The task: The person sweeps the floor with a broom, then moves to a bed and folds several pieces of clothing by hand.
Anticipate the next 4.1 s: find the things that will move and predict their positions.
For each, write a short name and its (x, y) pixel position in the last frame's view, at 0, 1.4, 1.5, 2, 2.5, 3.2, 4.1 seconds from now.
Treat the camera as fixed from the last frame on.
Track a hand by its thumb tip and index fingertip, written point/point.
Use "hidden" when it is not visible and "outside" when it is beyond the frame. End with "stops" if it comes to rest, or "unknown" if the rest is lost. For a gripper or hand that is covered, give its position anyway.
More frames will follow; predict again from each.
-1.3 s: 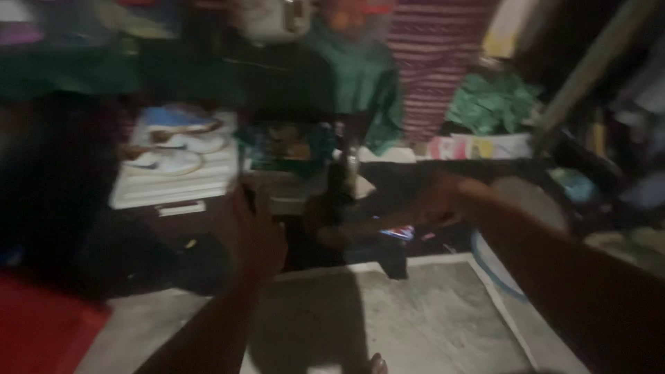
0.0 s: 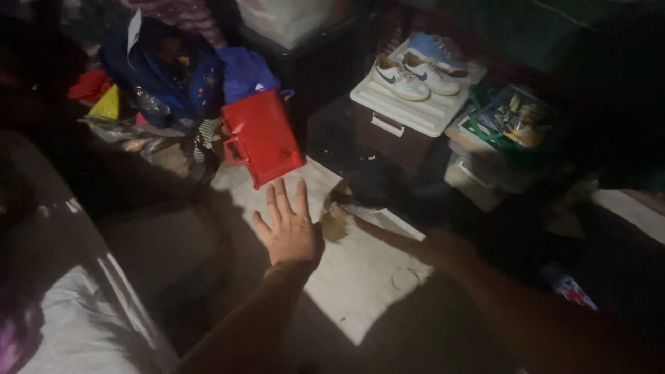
brown long-handled broom: (382, 235) (407, 220) (400, 201) (319, 126) (402, 166) (467, 200) (534, 231)
left hand: (318, 225)/(296, 181) (328, 200)/(309, 154) (332, 182)/(313, 136) (282, 119)/(268, 75) (340, 100)/(337, 62) (398, 122)/(413, 85) (470, 129)/(502, 89)
right hand: (396, 242)/(424, 253) (453, 242)/(483, 260) (434, 212)/(467, 235) (340, 138)/(358, 157) (418, 176)/(431, 200) (476, 225)/(483, 264) (515, 264)/(522, 287)

